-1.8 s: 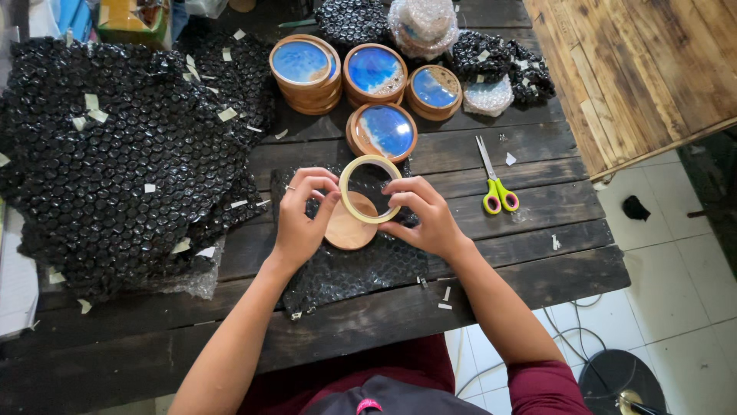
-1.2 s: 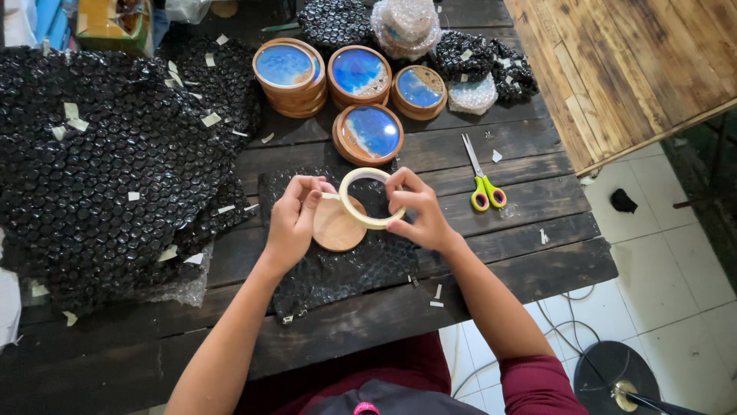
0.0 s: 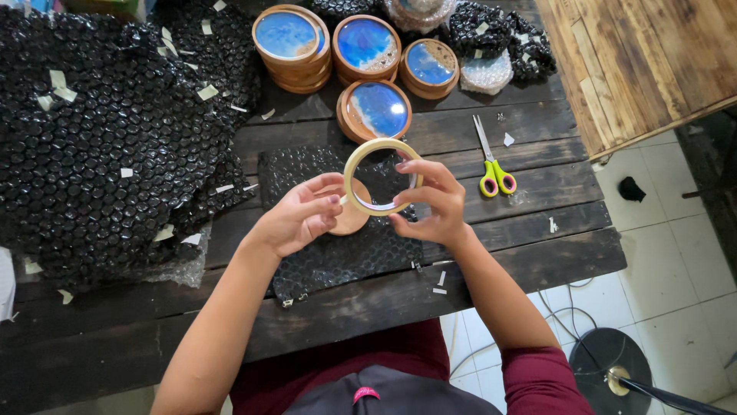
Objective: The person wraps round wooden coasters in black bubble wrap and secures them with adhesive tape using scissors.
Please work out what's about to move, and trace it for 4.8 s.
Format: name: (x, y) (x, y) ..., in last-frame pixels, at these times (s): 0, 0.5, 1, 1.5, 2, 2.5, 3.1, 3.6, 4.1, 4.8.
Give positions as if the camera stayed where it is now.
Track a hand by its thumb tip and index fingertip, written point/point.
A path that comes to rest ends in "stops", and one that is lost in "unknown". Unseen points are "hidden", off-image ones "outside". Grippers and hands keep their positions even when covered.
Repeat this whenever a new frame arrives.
roll of masking tape: (382, 176) (384, 178) (352, 155) (359, 167) (358, 177) (365, 184) (363, 183) (353, 161) (362, 170) (406, 163)
green-handled scissors: (491, 165) (491, 165) (492, 163) (456, 193) (426, 234) (399, 227) (398, 225) (420, 200) (490, 160) (481, 167)
small piece of tape: hidden hidden hidden hidden hidden hidden hidden (353, 223) (351, 227) (350, 244)
left hand: (338, 199)/(343, 180) (335, 205)/(335, 186) (345, 200)/(351, 166) (351, 209)/(359, 176) (351, 220)/(359, 184) (358, 229)/(366, 195) (357, 230)/(364, 194) (355, 233)/(356, 168) (358, 237)/(364, 171) (354, 254)/(376, 200)
right hand: (388, 214)/(398, 202) (385, 213)/(395, 198) (492, 176)/(499, 171) (456, 217)/(445, 205) (437, 272)/(434, 250) (411, 263)/(410, 241) (406, 261)/(414, 240) (430, 243)/(428, 195) (490, 181)/(508, 171) (417, 194)/(413, 182)

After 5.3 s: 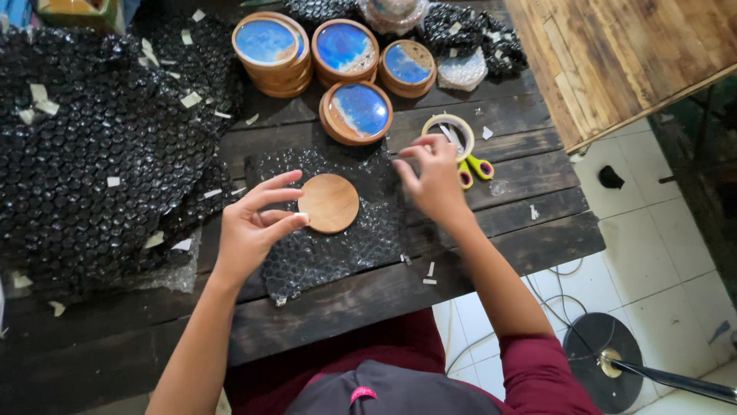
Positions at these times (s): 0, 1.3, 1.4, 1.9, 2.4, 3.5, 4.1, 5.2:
small black bubble wrap sheet: (332, 234) (312, 222) (315, 222) (319, 206) (325, 211) (338, 207) (335, 206) (341, 210)
small piece of tape: (304, 217) (301, 196) (299, 197) hidden hidden (344, 173) (342, 172) (345, 179)
left hand: (305, 221)/(299, 194) (302, 199)/(304, 199) (301, 199)/(304, 198) (321, 182)/(316, 180) (316, 172)/(310, 162) (343, 168)/(343, 168) (323, 156)/(323, 142) (336, 189)/(330, 170)
right hand: (396, 164)/(404, 158) (319, 251)/(320, 236) (293, 295)/(297, 273) (318, 229)/(318, 234) (343, 189)/(347, 184) (351, 169)/(349, 152) (346, 164)/(347, 160) (346, 173)/(349, 170)

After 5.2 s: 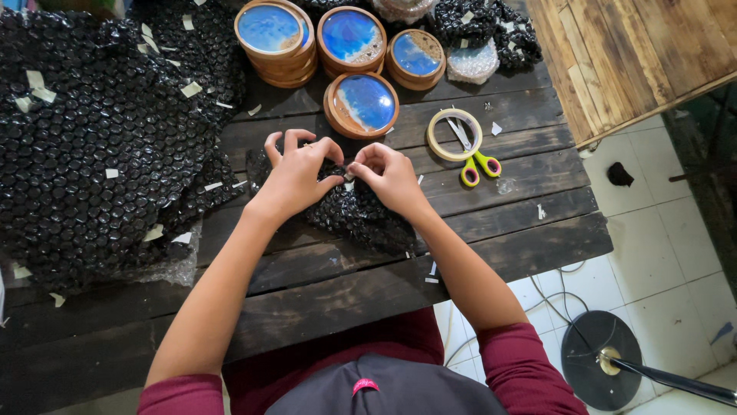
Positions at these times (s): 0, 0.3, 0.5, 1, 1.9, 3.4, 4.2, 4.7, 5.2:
small black bubble wrap sheet: (343, 205) (343, 205) (343, 204) (342, 202) (333, 207) (325, 197) (324, 190) (327, 184) (336, 190)
left hand: (339, 183)/(333, 164) (337, 183)/(334, 162) (337, 183)/(333, 161) (336, 183)/(329, 163) (337, 191)/(328, 173) (342, 197)/(317, 195) (336, 195)/(312, 189) (303, 176)/(293, 175) (313, 196)/(333, 184)
right hand: (349, 167)/(353, 164) (346, 166)/(350, 160) (346, 166)/(350, 161) (344, 170)/(356, 154) (337, 177)/(341, 174) (340, 182)/(338, 183) (337, 189)/(337, 176) (351, 167)/(356, 173) (351, 156)/(348, 166)

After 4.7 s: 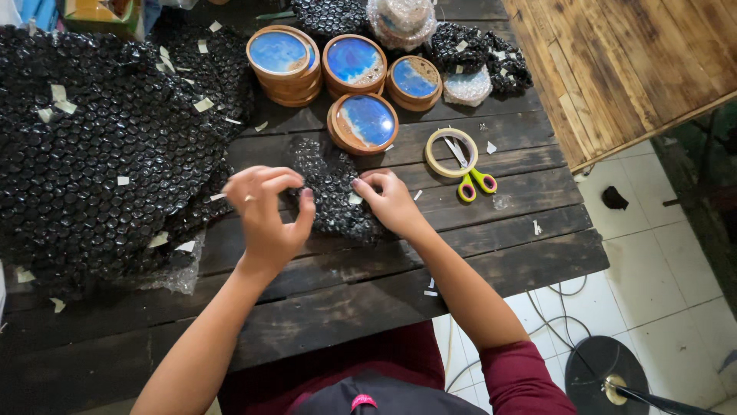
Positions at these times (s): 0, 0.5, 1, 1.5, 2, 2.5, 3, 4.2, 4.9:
small black bubble wrap sheet: (330, 198) (339, 205) (338, 197) (340, 199) (343, 195) (323, 188) (325, 197) (329, 227) (326, 209)
left hand: (309, 188)/(299, 186) (316, 209)/(336, 197) (324, 214)/(340, 195) (356, 228)/(346, 210) (346, 215)/(351, 205) (363, 232)/(348, 217) (333, 249)/(329, 245) (313, 263)/(318, 257) (322, 255)/(328, 229)
right hand: (353, 183)/(358, 190) (353, 173)/(351, 182) (361, 188)/(364, 181) (386, 225)/(389, 204) (386, 204)/(385, 197) (379, 180)/(372, 175) (363, 218)/(366, 207) (365, 260)/(358, 251) (361, 243)/(360, 236)

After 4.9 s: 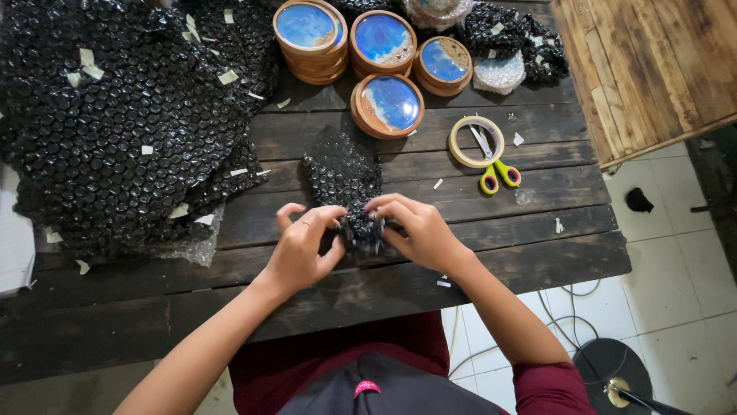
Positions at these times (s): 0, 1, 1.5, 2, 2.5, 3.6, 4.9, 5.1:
roll of masking tape: (476, 142) (476, 142) (476, 142) (476, 142) (455, 142) (428, 161) stops
small black bubble wrap sheet: (347, 190) (353, 186) (350, 182) (345, 178) (334, 181) stops
left hand: (339, 236)/(347, 210) (349, 215)/(338, 212) (359, 210)/(351, 195) (406, 168)/(398, 134) (400, 168)/(407, 159) (400, 167)/(398, 163) stops
right hand: (379, 227)/(379, 220) (361, 189)/(385, 190) (362, 178)/(393, 177) (374, 182)/(393, 172) (439, 166)/(445, 155) (419, 185)/(418, 174) (494, 178)/(510, 165) (490, 187)/(507, 170)

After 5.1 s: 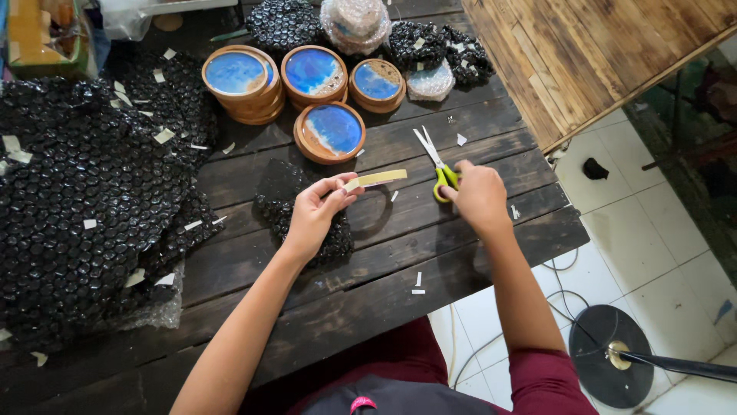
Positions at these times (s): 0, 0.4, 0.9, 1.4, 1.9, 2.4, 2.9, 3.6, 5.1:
roll of masking tape: (378, 180) (372, 175) (378, 174) (380, 174) (379, 176) (380, 178) (376, 174) (375, 177) (392, 159)
green-handled scissors: (441, 168) (416, 230) (369, 236) (357, 210) (357, 210) (357, 214) (449, 167) (399, 163) (399, 163)
right hand: (444, 191)/(456, 172) (426, 254)/(411, 219) (359, 247)/(356, 255) (345, 222)/(348, 229) (346, 222)/(351, 228) (353, 218)/(350, 230) (443, 197)/(455, 183) (390, 177)/(380, 161) (357, 188)/(357, 183)

